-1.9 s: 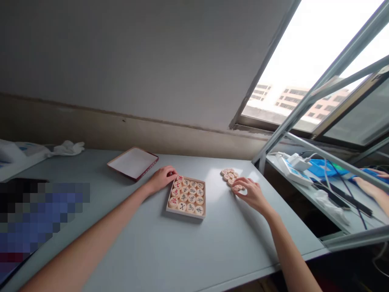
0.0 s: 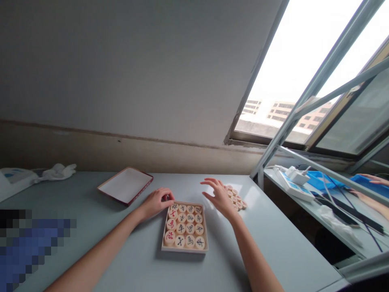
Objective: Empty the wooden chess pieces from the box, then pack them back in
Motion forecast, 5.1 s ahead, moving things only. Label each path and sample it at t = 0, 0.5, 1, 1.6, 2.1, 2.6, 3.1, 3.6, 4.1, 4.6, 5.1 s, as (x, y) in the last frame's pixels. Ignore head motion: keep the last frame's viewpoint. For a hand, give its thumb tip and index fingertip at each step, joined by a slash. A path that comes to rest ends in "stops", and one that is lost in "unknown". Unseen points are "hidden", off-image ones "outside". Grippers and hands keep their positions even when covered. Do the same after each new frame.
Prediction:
round wooden chess piece: (203, 196) (217, 191) hidden hidden hidden hidden hidden hidden hidden hidden hidden
round wooden chess piece: (173, 213) (183, 206) (217, 195) (217, 191) (217, 191) (217, 191) (217, 191) (217, 191) hidden hidden hidden
round wooden chess piece: (171, 225) (171, 225) (171, 225) (171, 225) (169, 227) (226, 204) (224, 202) (224, 203) hidden hidden hidden
round wooden chess piece: (170, 238) (170, 238) (170, 238) (170, 238) (170, 238) (170, 238) (170, 238) (173, 233) (229, 210) (229, 210) hidden
right hand: (204, 193)/(201, 185) (186, 206)/(184, 199) (218, 194)/(214, 194) (218, 194)/(213, 190) (174, 232)/(166, 228) (227, 209)/(226, 203) (220, 206)/(222, 205) (174, 240)/(170, 237) (230, 211)/(229, 212) (225, 210)/(223, 210) (200, 211)/(196, 208)

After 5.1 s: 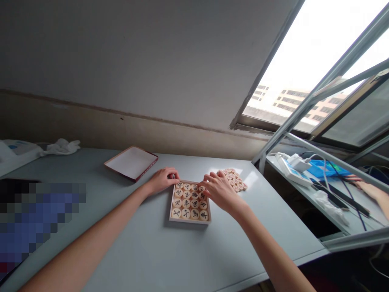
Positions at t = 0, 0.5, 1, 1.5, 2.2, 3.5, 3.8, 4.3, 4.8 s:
round wooden chess piece: (202, 188) (207, 183) (220, 173) (217, 173) (218, 173) (218, 173) (218, 173) hidden hidden
round wooden chess piece: (202, 197) (202, 197) (202, 197) (202, 197) (203, 197) (222, 177) hidden hidden hidden
round wooden chess piece: (203, 205) (203, 205) (203, 205) (203, 205) (203, 205) (203, 205) (202, 206) (211, 186) (225, 184)
right hand: (204, 189)/(200, 186) (205, 186)/(205, 184) (218, 174)/(216, 170) (216, 173)/(213, 164) (203, 196)/(203, 193) (216, 178)/(212, 177) (204, 207)/(200, 202) (211, 190)/(212, 188) (223, 184)/(225, 185)

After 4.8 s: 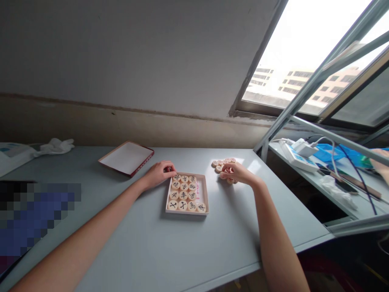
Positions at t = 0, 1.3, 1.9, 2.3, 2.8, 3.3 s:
round wooden chess piece: (202, 208) (202, 208) (202, 208) (201, 207) (225, 180) (223, 181)
right hand: (221, 174)/(224, 175) (221, 176)/(223, 173) (204, 193)/(201, 190) (204, 209)/(199, 204) (222, 183)/(226, 179) (223, 182)/(226, 179)

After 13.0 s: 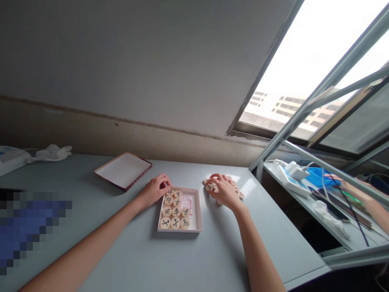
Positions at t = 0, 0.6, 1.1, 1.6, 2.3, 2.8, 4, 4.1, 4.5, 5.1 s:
round wooden chess piece: (185, 213) (185, 213) (185, 213) (186, 212) (214, 195) (212, 197) hidden hidden hidden hidden
round wooden chess piece: (185, 223) (185, 223) (185, 223) (185, 223) (185, 223) (185, 223) (221, 208) (220, 207) (217, 203) hidden
round wooden chess piece: (177, 194) (177, 194) (177, 194) (177, 194) (177, 194) (177, 194) (177, 194) (177, 194) (177, 194) (179, 201)
right hand: (211, 189)/(208, 184) (206, 189)/(206, 175) (204, 191)/(200, 183) (192, 213)/(188, 205) (213, 199)/(210, 193) (185, 226)/(182, 225) (222, 211)/(220, 202) (223, 212)/(224, 206) (216, 206)/(223, 204) (184, 204)/(175, 198)

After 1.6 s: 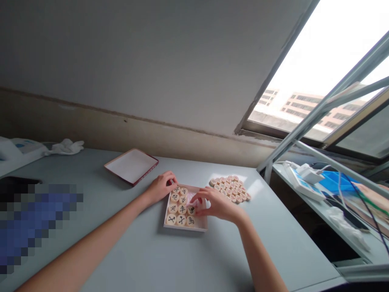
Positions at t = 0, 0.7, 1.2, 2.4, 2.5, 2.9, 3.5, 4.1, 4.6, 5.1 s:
round wooden chess piece: (191, 209) (221, 194) (219, 196) hidden hidden hidden hidden hidden hidden hidden
round wooden chess piece: (190, 221) (190, 221) (190, 220) (227, 207) (226, 206) (223, 202) hidden hidden hidden hidden
round wooden chess piece: (183, 192) (183, 192) (183, 192) (183, 192) (183, 192) (183, 192) (185, 198) (198, 186) (209, 184) (207, 183)
right hand: (198, 210)/(194, 203) (219, 198)/(217, 191) (191, 223)/(188, 222) (228, 211)/(227, 201) (229, 212)/(231, 205) (222, 205)/(229, 203) (190, 201)/(181, 195) (199, 189)/(198, 182) (207, 184)/(205, 180) (188, 213)/(181, 206)

